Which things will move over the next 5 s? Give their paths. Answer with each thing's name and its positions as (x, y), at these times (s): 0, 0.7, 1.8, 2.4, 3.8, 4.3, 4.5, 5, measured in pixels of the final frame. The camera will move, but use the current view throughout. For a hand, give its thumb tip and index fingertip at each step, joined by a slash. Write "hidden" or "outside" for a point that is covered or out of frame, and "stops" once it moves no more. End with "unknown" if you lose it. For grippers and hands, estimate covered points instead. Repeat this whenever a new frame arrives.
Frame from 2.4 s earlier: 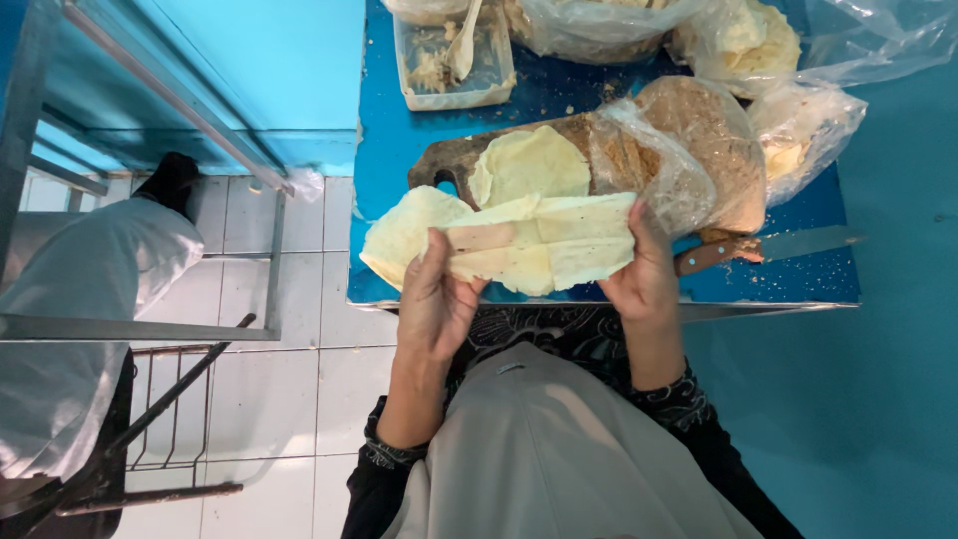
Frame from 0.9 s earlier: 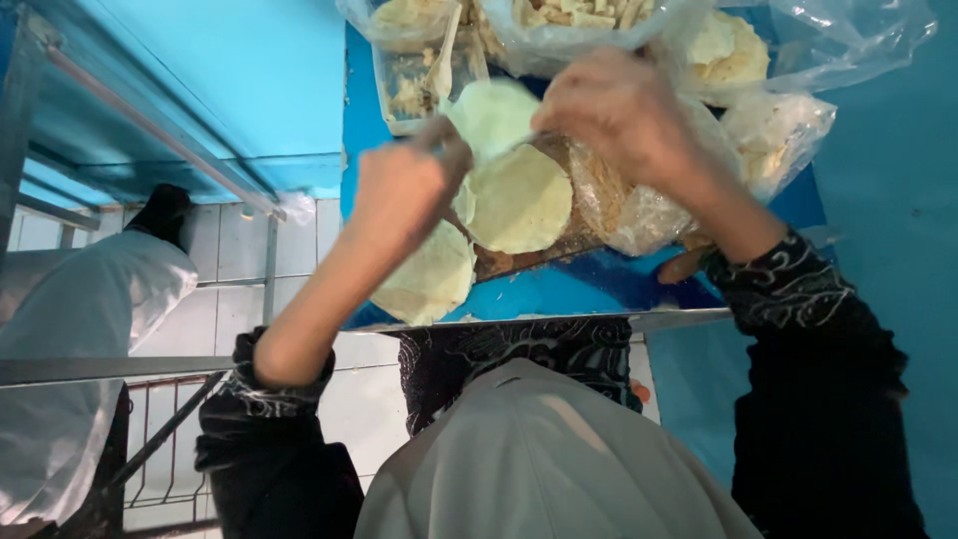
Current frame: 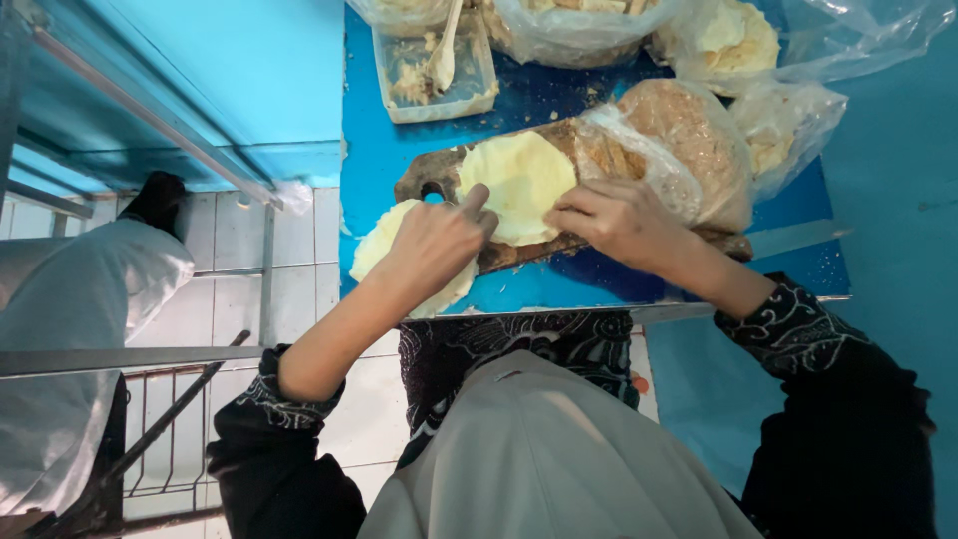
thin round pale yellow wrapper: (401, 255) (468, 273) (522, 193) (523, 178) stops
stack of round yellow wrappers: (404, 266) (404, 266) (404, 266) (404, 266) (317, 323) (283, 345) (340, 306) (419, 273)
crumpled pale yellow wrapper: hidden hidden hidden hidden (399, 275) (392, 236) (444, 216) (488, 265)
left hand: (470, 230)/(466, 229) (453, 202)/(481, 192) (474, 168)/(474, 136) (460, 179)/(475, 140) (291, 321)/(282, 289) (244, 356)/(236, 330) (313, 319)/(315, 299) (437, 267)/(416, 230)
right hand: (573, 229)/(554, 219) (542, 245)/(522, 172) (534, 141)/(543, 131) (558, 163)/(552, 149) (486, 221)/(475, 197) (422, 236)/(414, 228) (490, 202)/(458, 207) (506, 270)/(493, 254)

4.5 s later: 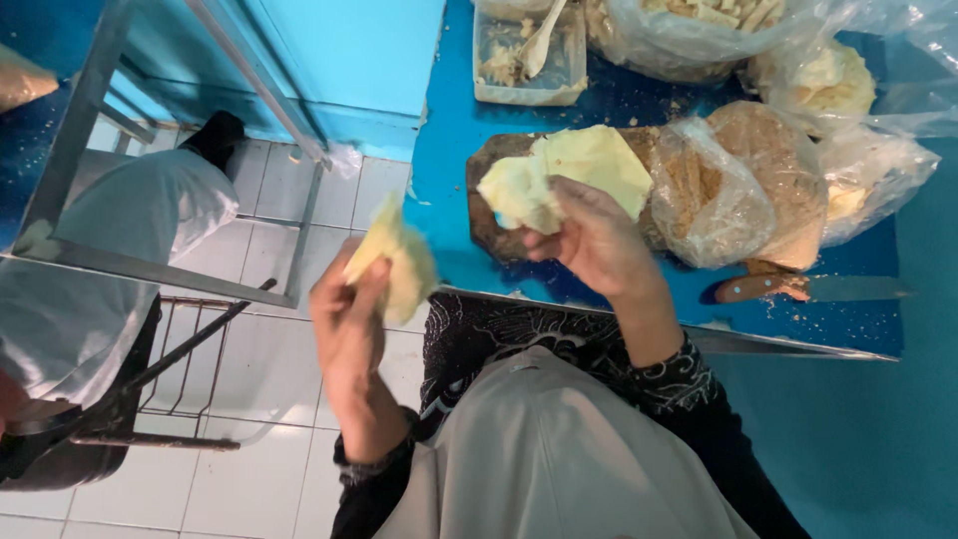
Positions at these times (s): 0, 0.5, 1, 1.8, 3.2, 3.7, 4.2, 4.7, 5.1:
stack of round yellow wrappers: (394, 262) (473, 249) stops
crumpled pale yellow wrapper: (519, 192) (551, 247) (576, 243) (617, 216) (637, 274) (633, 280) (638, 271) (625, 280) (611, 275)
left hand: (379, 264)/(382, 246) (501, 240)/(487, 201) (552, 225)/(549, 208) (592, 243)/(573, 187) (614, 264)/(619, 211) (602, 254)/(610, 252) (609, 273)/(601, 232) (612, 273)/(609, 241) (606, 273)/(602, 241)
right hand: (565, 187)/(531, 188) (565, 256)/(555, 239) (600, 265)/(595, 216) (668, 199)/(655, 201) (671, 216)/(664, 220) (663, 219)/(655, 221) (659, 226)/(653, 218) (637, 257)/(646, 253) (657, 230)/(636, 233)

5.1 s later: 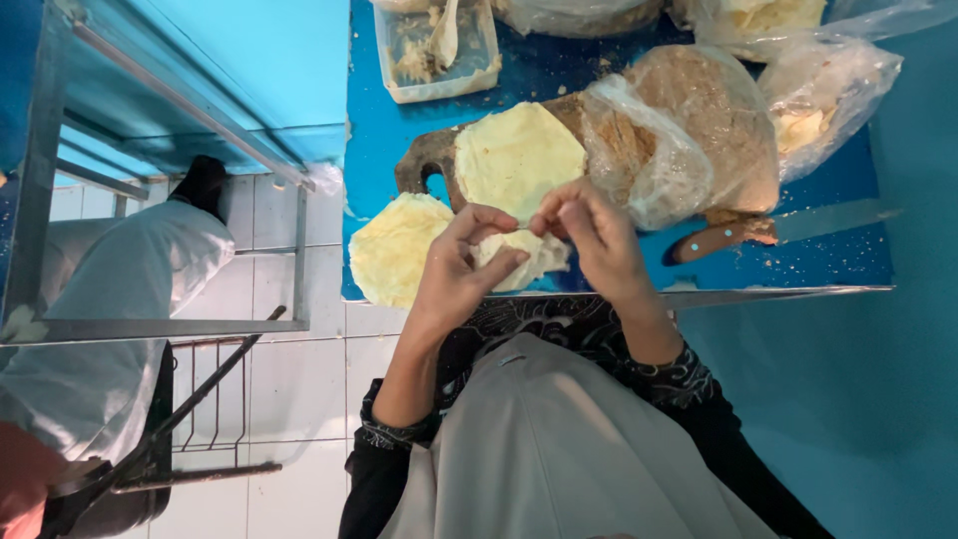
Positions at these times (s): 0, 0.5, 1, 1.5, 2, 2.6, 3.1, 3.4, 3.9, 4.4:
crumpled pale yellow wrapper: (521, 258) (518, 250) (509, 244) (505, 210) (514, 150) (509, 139) (508, 161) (506, 162) (492, 165) (493, 167)
left hand: (524, 254)/(514, 223) (519, 252)/(508, 214) (496, 224)/(496, 225) (462, 188)/(468, 209) (512, 195)/(499, 124) (495, 94)/(490, 109) (482, 220)/(512, 198) (496, 250)/(520, 199) (499, 259)/(523, 199) (500, 269)/(523, 202)
right hand: (562, 201)/(544, 208) (548, 204)/(538, 221) (570, 195)/(533, 210) (551, 190)/(550, 188) (524, 156)/(527, 146) (554, 82)/(549, 75) (548, 208)/(542, 201) (543, 193)/(538, 182) (505, 147)/(520, 135) (510, 134)/(519, 104)

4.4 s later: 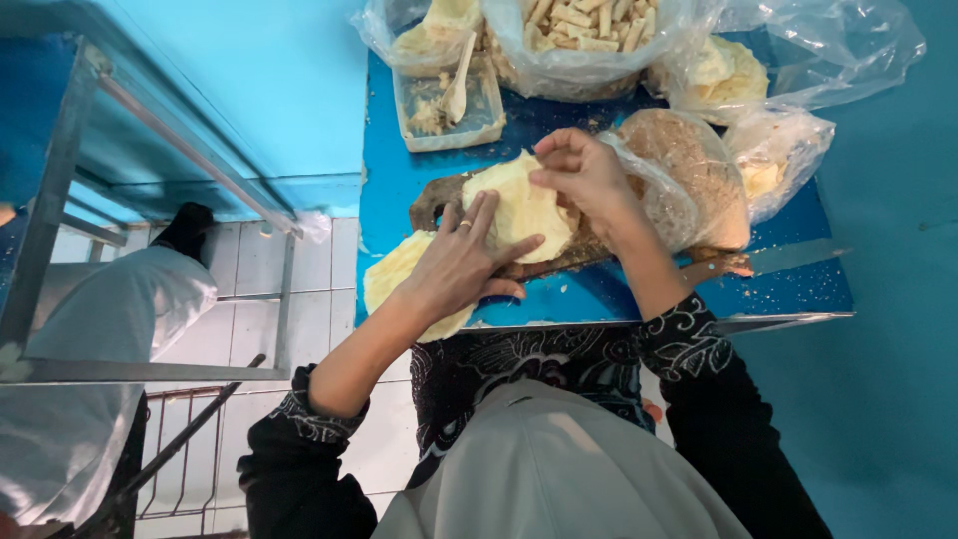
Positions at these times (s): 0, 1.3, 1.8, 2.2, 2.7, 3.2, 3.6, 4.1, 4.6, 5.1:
left hand: (524, 298)/(544, 236) (553, 246)/(550, 190) (553, 247)/(529, 179) (553, 248)/(538, 181) (537, 221)/(501, 185) (505, 180)/(504, 170) (515, 172)/(509, 161) (506, 182)/(506, 151) (487, 226)/(492, 214) (472, 224)/(475, 221)
right hand: (531, 176)/(539, 151) (564, 183)/(568, 176) (558, 190)/(565, 181) (565, 173)/(573, 169) (550, 192)/(555, 184) (546, 179)/(553, 172) (546, 170)/(556, 163) (554, 182)/(555, 173) (531, 237)/(530, 226) (542, 232)/(541, 223)

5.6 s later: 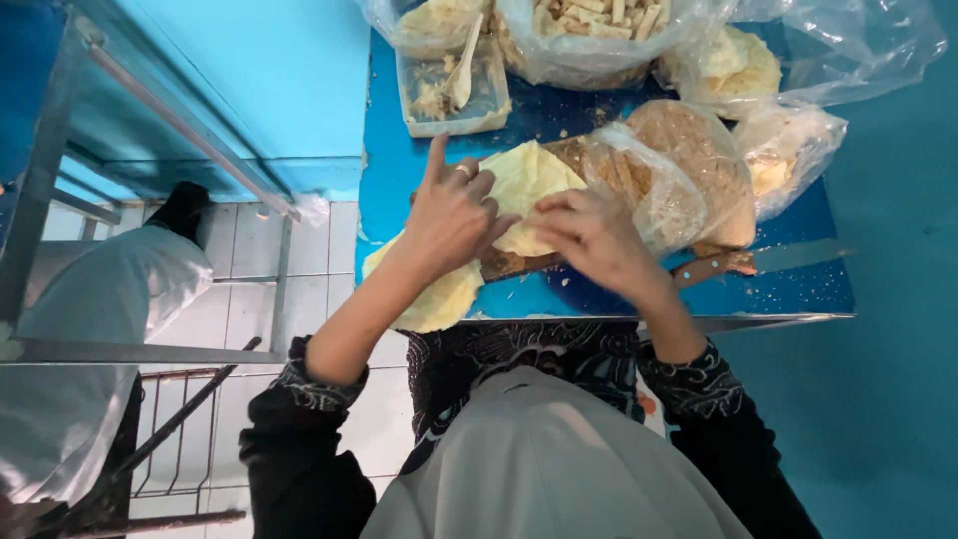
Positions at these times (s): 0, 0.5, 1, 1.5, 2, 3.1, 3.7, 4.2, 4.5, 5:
stack of round yellow wrappers: (425, 284) (425, 284) (415, 275) (435, 259) (476, 263) (472, 257) (489, 267) (490, 265) (499, 275) (505, 265)
left hand: (511, 221)/(478, 214) (531, 232)/(512, 165) (316, 273)/(310, 252) (440, 290)/(431, 262) (459, 282)/(470, 273) (469, 273)/(463, 242) (495, 299)/(491, 294) (494, 303)/(487, 295) (493, 309)/(489, 299) (496, 309)/(492, 301)
right hand: (541, 238)/(528, 224) (548, 230)/(550, 182) (437, 325)/(424, 303) (469, 281)/(462, 270) (497, 314)/(486, 289) (502, 313)/(506, 275) (525, 290)/(523, 278) (512, 293)/(515, 279) (526, 278)/(519, 279) (517, 281)/(525, 273)

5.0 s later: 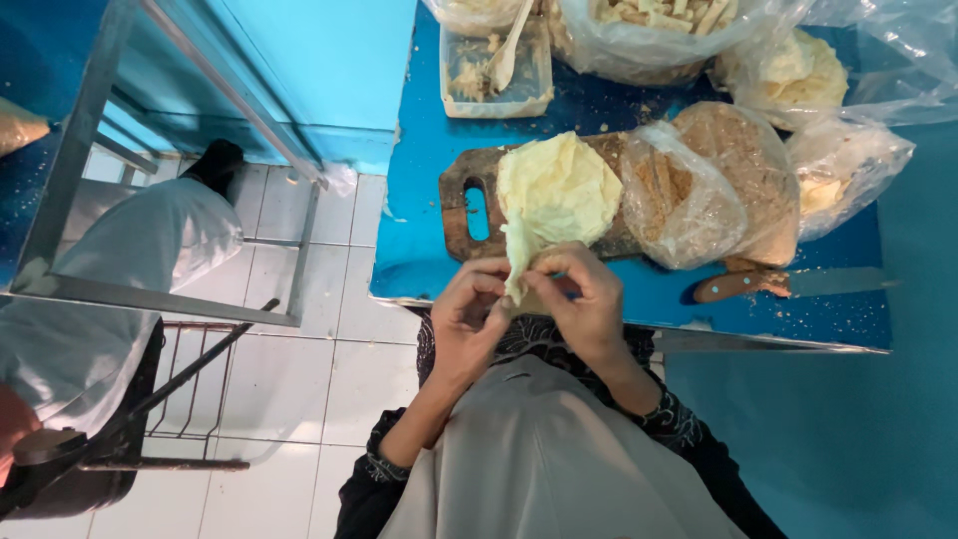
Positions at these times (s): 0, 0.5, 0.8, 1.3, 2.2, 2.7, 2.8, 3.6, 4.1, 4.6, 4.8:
stack of round yellow wrappers: (519, 262) (523, 273) (514, 277) (521, 291) (507, 281) (431, 296) (416, 285) (325, 309) (348, 305) (460, 247) (488, 251)
thin round pale yellow wrapper: hidden hidden hidden hidden (547, 264) (534, 274) (537, 266) (542, 192) (551, 194) stops
left hand: (506, 304)/(503, 295) (505, 301)/(501, 296) (499, 270)/(472, 250) (502, 287)/(492, 257) (514, 287)/(498, 261) (390, 293)/(393, 289) (359, 298)/(363, 292) (290, 308)/(293, 309) (310, 298)/(320, 293) (427, 250)/(437, 219) (449, 262)/(454, 218)
right hand: (531, 278)/(540, 271) (547, 265)/(551, 259) (552, 269)/(581, 248) (548, 267)/(557, 259) (544, 268)/(546, 255) (580, 261)/(569, 247) (600, 259)/(590, 233) (550, 239)/(527, 223) (569, 240)/(556, 215) (482, 343)/(481, 317) (511, 292)/(517, 275)

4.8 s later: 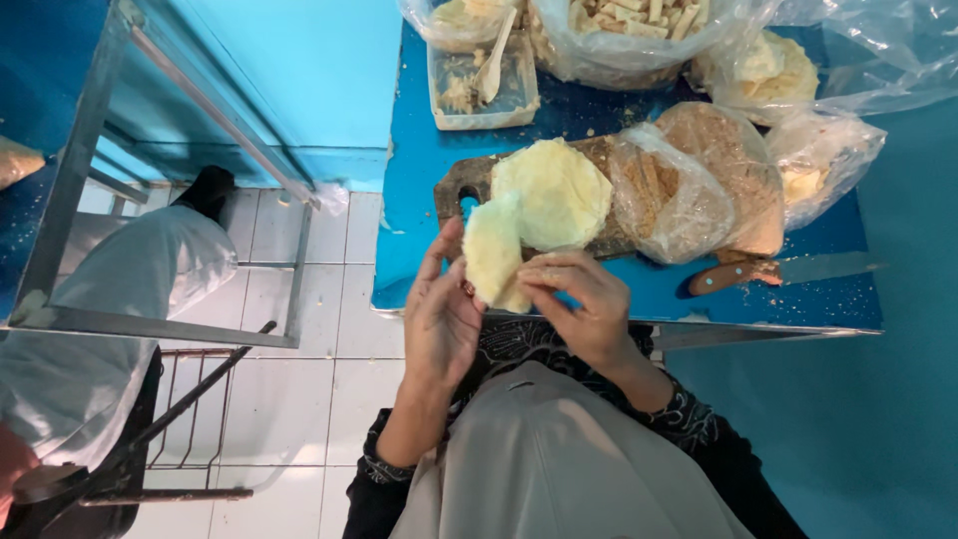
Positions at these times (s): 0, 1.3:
stack of round yellow wrappers: (494, 252) (526, 281)
left hand: (456, 265)/(458, 223) (498, 286)/(499, 278)
right hand: (519, 290)/(524, 272) (574, 265)/(563, 258)

